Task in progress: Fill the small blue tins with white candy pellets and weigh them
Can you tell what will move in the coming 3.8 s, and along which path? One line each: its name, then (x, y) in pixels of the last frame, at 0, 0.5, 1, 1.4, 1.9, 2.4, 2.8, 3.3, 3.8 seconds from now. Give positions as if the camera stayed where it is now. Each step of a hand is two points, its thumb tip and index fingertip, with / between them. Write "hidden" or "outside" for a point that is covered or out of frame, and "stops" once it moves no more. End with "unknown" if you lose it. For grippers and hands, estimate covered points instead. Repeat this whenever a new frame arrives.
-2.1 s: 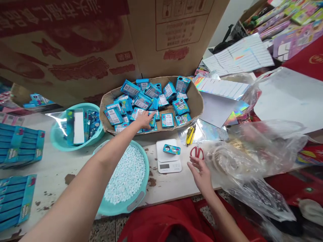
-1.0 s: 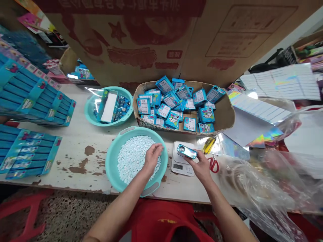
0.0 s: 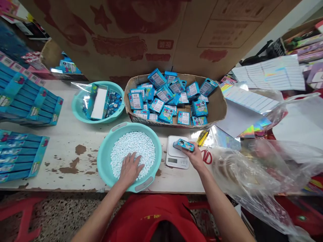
left hand: (142, 164)/(141, 157) (142, 162)/(140, 157) (138, 152)/(137, 154) (173, 145)/(175, 146) (180, 138)/(183, 139) (140, 154)/(144, 154) (138, 155)/(141, 156) (140, 154)/(142, 153) (162, 132)/(165, 132)
right hand: (181, 149)/(186, 144) (195, 169)/(197, 164) (198, 176)/(198, 174) (199, 176)/(198, 174) (205, 178)/(203, 177) (199, 177)/(199, 175) (196, 178)/(196, 176) (197, 176)/(197, 174) (182, 147)/(185, 142)

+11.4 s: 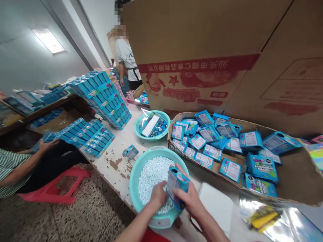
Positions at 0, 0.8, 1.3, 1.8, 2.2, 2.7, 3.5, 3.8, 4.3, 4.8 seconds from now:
small blue candy tin: (178, 186) (167, 182) (167, 180) (167, 176) (166, 177) (174, 172) (166, 182) (166, 178) stops
left hand: (168, 182)/(167, 183) (155, 159)/(156, 161) (159, 156)/(158, 159) (159, 155)/(159, 158) (157, 154)/(159, 156) (176, 177)/(176, 172) (154, 161)/(153, 162) (153, 158)/(151, 158) stops
right hand: (172, 187)/(173, 162) (163, 185)/(164, 176) (164, 183)/(165, 174) (163, 181)/(165, 172) (162, 181)/(164, 172) (170, 175)/(174, 167) (162, 183)/(163, 175) stops

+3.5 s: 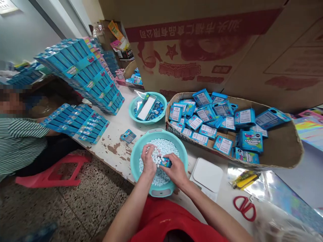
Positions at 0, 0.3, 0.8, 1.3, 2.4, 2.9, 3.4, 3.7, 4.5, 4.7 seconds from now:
small blue candy tin: (165, 163) (165, 159) (164, 158) (165, 160) (170, 160) (214, 172) (215, 175) stops
small blue candy tin: (251, 141) (251, 141) (251, 141) (251, 141) (251, 141) (251, 141) (250, 139) (268, 130) (166, 162) (165, 162)
left hand: (153, 144)/(152, 146) (151, 142)/(150, 142) (152, 142)/(151, 143) (153, 142)/(151, 143) (153, 145)/(151, 148) (171, 159)/(165, 152) (168, 162)/(166, 163) (157, 152)/(158, 153) (151, 141)/(153, 145) (154, 141)/(155, 145)
right hand: (161, 163)/(162, 157) (161, 164)/(162, 156) (160, 163)/(162, 156) (161, 164)/(162, 157) (167, 166)/(170, 157) (214, 175)/(218, 170) (234, 133)/(260, 128) (247, 135)/(277, 122) (162, 166)/(161, 156) (161, 166)/(161, 158)

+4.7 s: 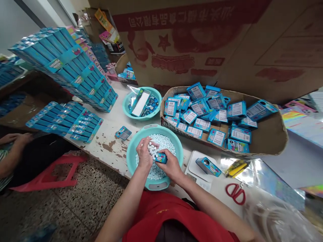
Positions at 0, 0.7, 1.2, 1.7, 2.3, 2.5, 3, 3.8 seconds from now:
small blue candy tin: (161, 158) (160, 158) (160, 157) (169, 160) (168, 152) (165, 155) (159, 154) (161, 157)
left hand: (149, 137)/(150, 141) (151, 139)/(151, 144) (151, 140)/(152, 144) (146, 145)/(147, 145) (159, 155)/(156, 157) (150, 146)/(149, 149) (144, 138)/(145, 143) (147, 136)/(148, 141)
right hand: (157, 162)/(157, 154) (159, 160)/(159, 152) (159, 160)/(159, 153) (164, 162)/(166, 154) (166, 154)/(169, 149) (163, 157)/(164, 151) (157, 159)/(157, 153) (160, 159)/(159, 153)

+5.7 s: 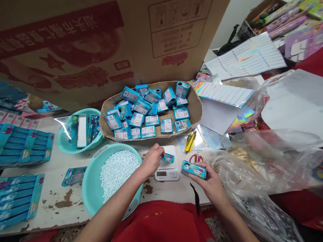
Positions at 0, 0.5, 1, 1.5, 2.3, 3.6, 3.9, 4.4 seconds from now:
left hand: (159, 156)/(165, 156) (152, 155)/(153, 154) (125, 178)/(127, 175) (161, 155)/(161, 155) (127, 175)/(127, 175) (124, 182)/(125, 180) (128, 179)/(129, 179) (160, 155)/(165, 154)

